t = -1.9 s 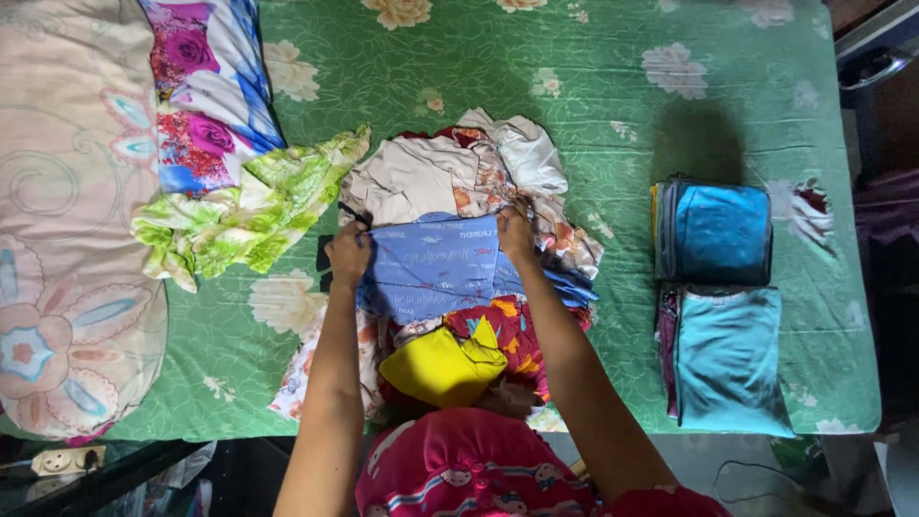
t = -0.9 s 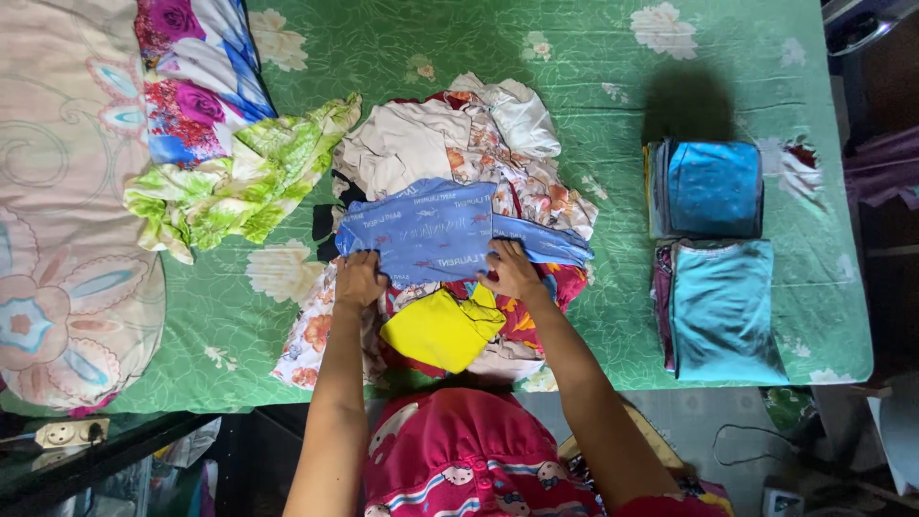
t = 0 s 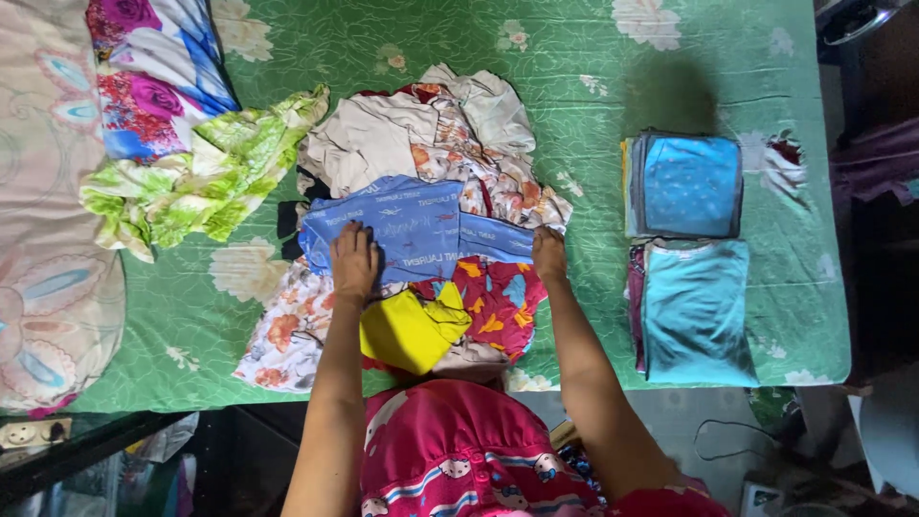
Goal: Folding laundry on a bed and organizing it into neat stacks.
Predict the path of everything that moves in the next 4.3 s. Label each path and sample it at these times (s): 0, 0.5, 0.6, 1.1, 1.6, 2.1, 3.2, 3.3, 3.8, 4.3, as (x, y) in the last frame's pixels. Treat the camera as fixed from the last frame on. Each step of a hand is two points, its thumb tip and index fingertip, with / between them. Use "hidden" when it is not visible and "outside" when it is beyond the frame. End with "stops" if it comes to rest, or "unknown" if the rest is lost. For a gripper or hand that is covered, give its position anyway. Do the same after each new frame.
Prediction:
blue garment with white lettering: (399, 230) (388, 227) (388, 226) (388, 230) (390, 227) (395, 226) (420, 219) (419, 219) (407, 224) (404, 233)
left hand: (374, 245)/(368, 230) (445, 244)/(432, 213) (449, 245)/(437, 213) (442, 246)/(429, 216) (435, 252)/(428, 220) (424, 253)/(413, 221) (325, 266)/(301, 239) (329, 263)/(305, 236) (351, 235)/(345, 216) (362, 234)/(360, 230)
right hand: (539, 234)/(537, 227) (537, 237)/(534, 223) (534, 239)/(534, 225) (545, 208)/(545, 219) (567, 189)/(570, 192) (553, 184)/(551, 188) (378, 190)/(374, 204) (385, 189)/(374, 203) (463, 202)/(461, 200) (453, 208)/(459, 206)

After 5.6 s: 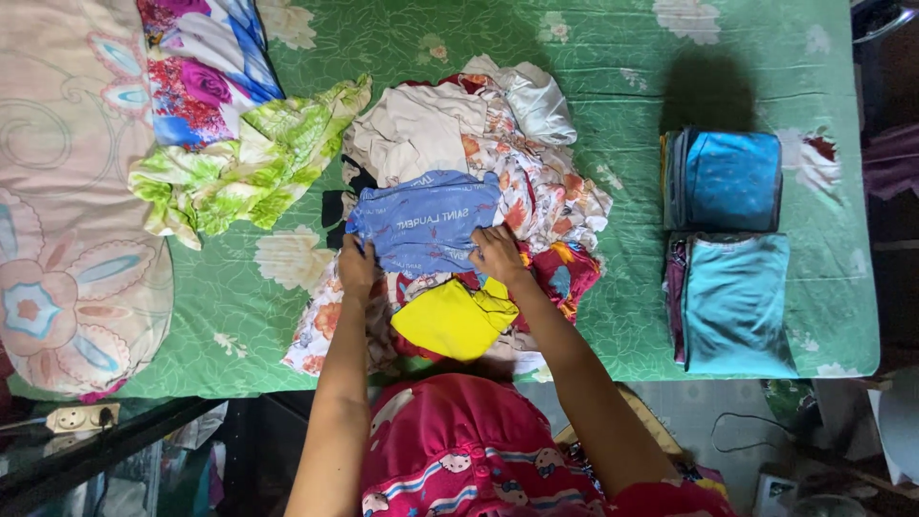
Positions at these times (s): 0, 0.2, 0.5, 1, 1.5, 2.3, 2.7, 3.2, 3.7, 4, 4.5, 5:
blue garment with white lettering: (424, 224) (425, 224) (430, 225) (435, 233) (438, 221) (450, 220) (447, 224) (484, 221) (460, 219) (462, 212) (445, 221) (457, 231)
left hand: (370, 240)/(357, 240) (363, 245)/(343, 237) (378, 234)/(356, 220) (400, 236)/(396, 215) (433, 230)/(414, 197) (420, 240)/(404, 211) (420, 238)/(400, 208) (467, 240)/(457, 207) (410, 248)/(387, 219) (373, 268)/(348, 239) (382, 248)/(363, 227) (441, 217)/(442, 191)
right hand: (477, 248)/(477, 238) (480, 265)/(483, 249) (489, 213)/(504, 205) (496, 208)/(505, 206) (524, 183)/(532, 173) (518, 192)/(520, 206) (516, 198)/(533, 201) (587, 192)/(590, 185) (523, 168)/(536, 155) (456, 185)/(463, 166) (443, 202)/(442, 199) (481, 195)/(493, 193)

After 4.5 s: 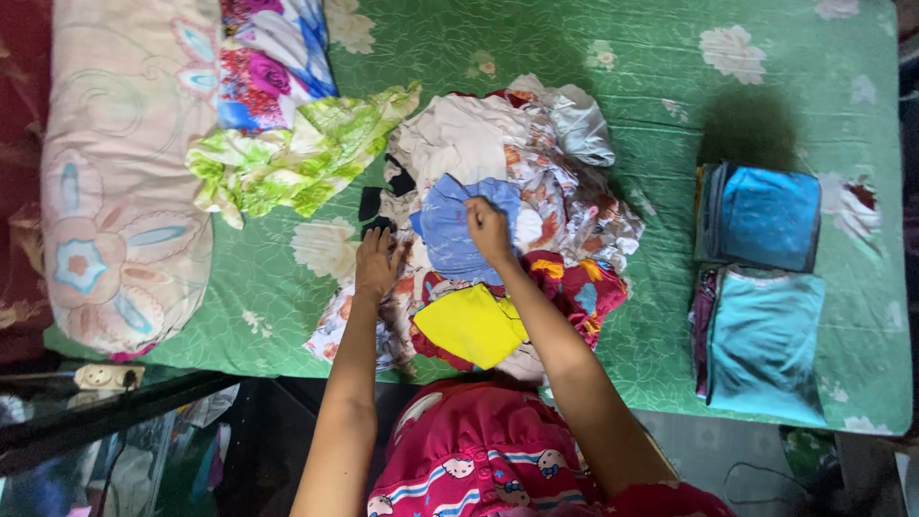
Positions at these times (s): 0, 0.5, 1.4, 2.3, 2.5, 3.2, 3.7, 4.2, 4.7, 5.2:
blue garment with white lettering: (465, 227) (476, 238) (465, 226) (459, 233) (461, 237) (464, 236) (480, 216) (483, 224) (493, 158) (477, 238)
left hand: (402, 247)/(386, 225) (462, 222)/(466, 197) (420, 217)/(408, 219) (431, 234)/(420, 230) (434, 239)/(430, 240) (425, 218)/(422, 206) (441, 192)/(432, 182) (448, 183)/(436, 177) (447, 144)/(435, 131) (446, 234)/(436, 228)
right hand: (465, 208)/(464, 206) (503, 206)/(515, 206) (512, 217)/(517, 226) (487, 226)/(497, 229) (494, 225)/(497, 233) (500, 211)/(505, 205) (523, 191)/(526, 183) (524, 186)/(520, 189) (545, 149)/(538, 140) (509, 226)/(511, 226)

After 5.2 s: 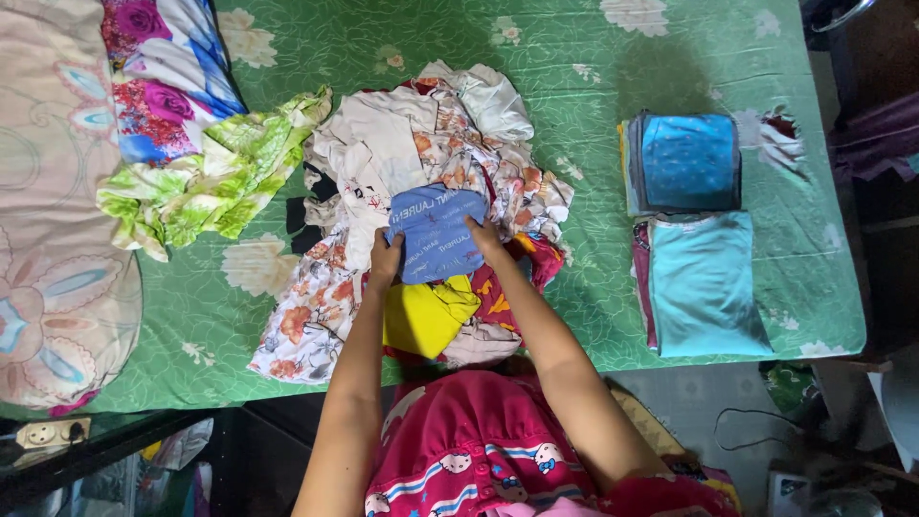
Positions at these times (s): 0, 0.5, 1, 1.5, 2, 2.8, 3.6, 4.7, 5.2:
blue garment with white lettering: (435, 233) (436, 236) (447, 222) (546, 198) (636, 143) (630, 130) (635, 129) (646, 139) (666, 126)
left hand: (401, 232)/(392, 229) (416, 234)/(412, 240) (418, 207)/(413, 210) (511, 185)/(503, 186) (594, 134)/(578, 131) (592, 127)/(576, 126) (585, 128)/(572, 141) (593, 112)/(585, 111) (627, 152)/(621, 126)
right hand: (465, 216)/(468, 216) (455, 221)/(459, 225) (471, 196)/(472, 195) (565, 175)/(566, 173) (648, 127)/(652, 123) (649, 138)/(658, 139) (671, 126)/(673, 130) (668, 111)/(672, 101) (640, 145)/(649, 118)

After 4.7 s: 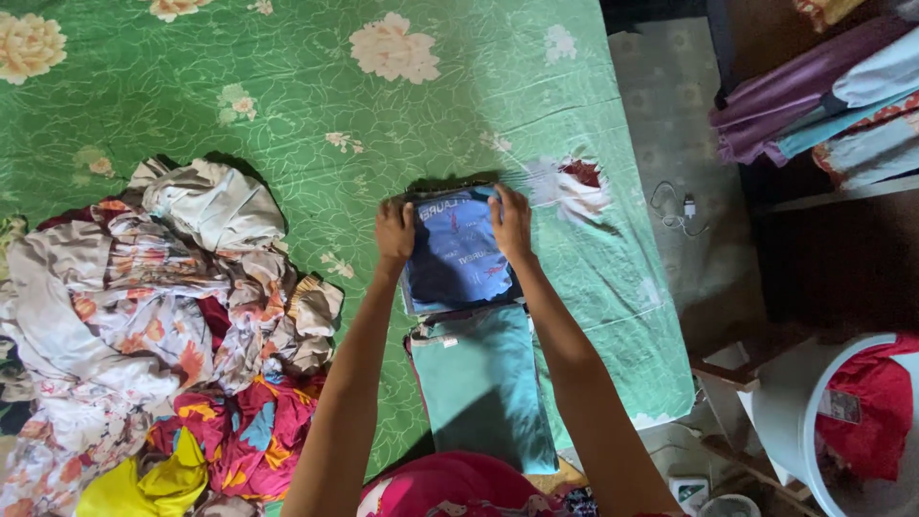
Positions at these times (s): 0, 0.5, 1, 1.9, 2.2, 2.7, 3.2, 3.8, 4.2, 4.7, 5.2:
blue garment with white lettering: (457, 250) (461, 249) (461, 249) (461, 249) (461, 249) (461, 249) (460, 263) (467, 267) stops
left hand: (409, 203)/(404, 197) (452, 250)/(442, 219) (407, 240)/(398, 226) (454, 259)/(440, 229) (453, 257)/(440, 229) (433, 234)/(430, 211) (432, 230)/(428, 224) (446, 250)/(441, 221) (405, 244)/(380, 220) (447, 289)/(442, 259) (445, 306)/(435, 275)
right hand: (491, 198)/(496, 184) (467, 239)/(472, 206) (524, 227)/(533, 214) (467, 250)/(483, 217) (468, 250)/(482, 219) (474, 224)/(481, 202) (456, 224)/(470, 226) (467, 232)/(464, 206) (498, 225)/(517, 203) (472, 289)/(476, 256) (489, 291)/(506, 259)

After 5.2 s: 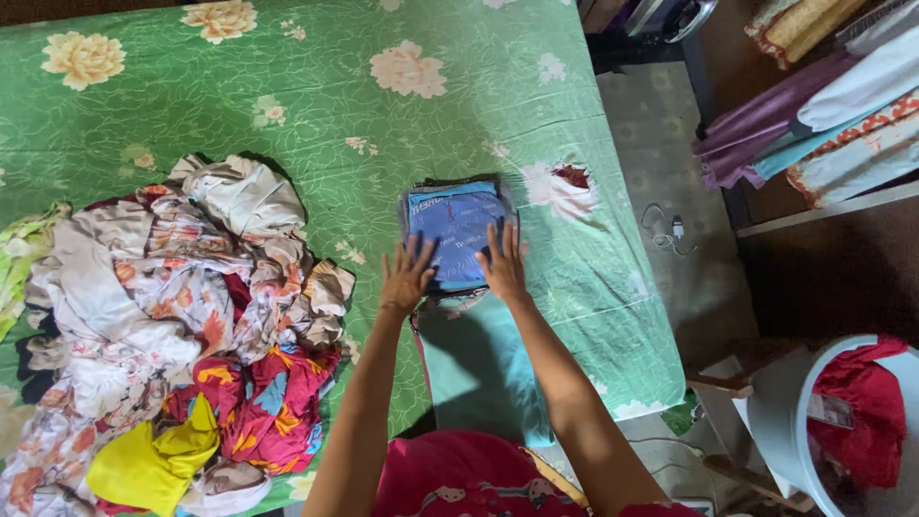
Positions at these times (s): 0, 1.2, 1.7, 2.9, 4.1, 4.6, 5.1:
red garment with orange and blue print: (269, 406) (269, 406) (269, 406) (269, 406) (202, 372) (175, 369) (119, 395)
left hand: (433, 266)/(424, 236) (321, 332)/(293, 308) (238, 353)/(211, 324) (171, 352)/(153, 324) (130, 335)/(130, 325) (172, 332)/(181, 319) (56, 293)/(70, 291)
right hand: (475, 254)/(490, 222) (411, 293)/(433, 267) (324, 322)/(343, 293) (250, 324)/(266, 292) (206, 275)/(219, 272) (171, 242)/(187, 233) (177, 357)/(205, 306)

